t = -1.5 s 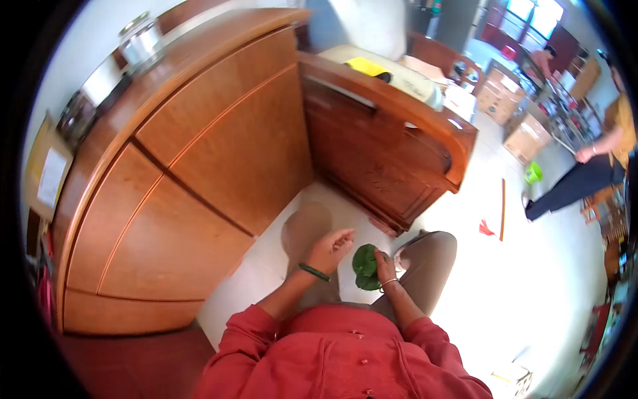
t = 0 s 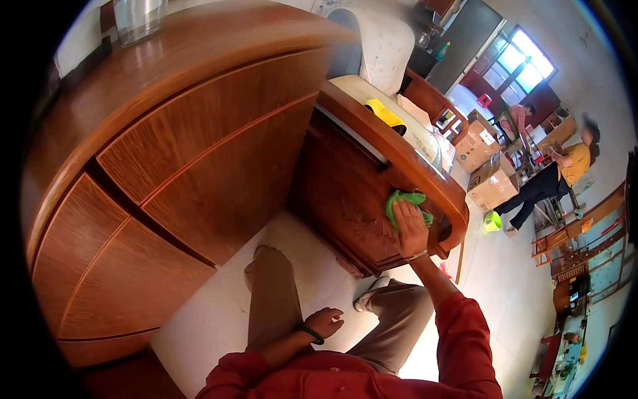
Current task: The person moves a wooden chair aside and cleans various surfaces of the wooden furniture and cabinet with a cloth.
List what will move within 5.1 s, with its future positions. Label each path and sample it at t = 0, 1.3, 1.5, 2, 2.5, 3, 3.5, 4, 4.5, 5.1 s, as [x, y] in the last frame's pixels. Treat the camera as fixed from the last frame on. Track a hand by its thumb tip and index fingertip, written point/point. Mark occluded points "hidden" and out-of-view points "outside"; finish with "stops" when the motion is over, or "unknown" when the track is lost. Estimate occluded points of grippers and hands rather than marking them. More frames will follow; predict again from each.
green cleaning cloth: [407, 207] [324, 128] [349, 152] [411, 216] [437, 250] [385, 303] [482, 204] [469, 208] [467, 215] [465, 223]
left hand: [342, 322]/[341, 314] [334, 316]/[332, 309] [335, 315]/[332, 308] [332, 322]/[329, 315] [326, 321]/[323, 314] [326, 322]/[323, 313] [329, 323]/[325, 314] [385, 262]/[392, 248] [488, 210]/[485, 205] [483, 202]/[468, 197]
right hand: [395, 226]/[398, 203] [312, 147]/[312, 121] [344, 177]/[337, 149] [403, 237]/[402, 212] [424, 266]/[434, 246] [395, 289]/[386, 289] [469, 224]/[483, 202] [460, 218]/[475, 199] [456, 219]/[470, 206] [458, 222]/[475, 205]

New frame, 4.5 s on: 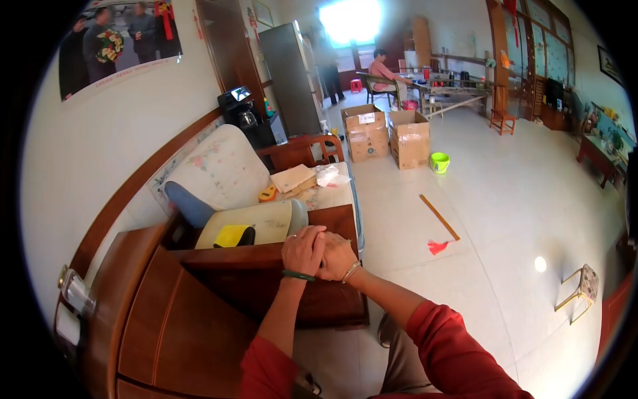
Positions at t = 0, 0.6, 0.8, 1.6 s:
green cleaning cloth: [310, 256] [320, 259] [321, 263] [333, 259]

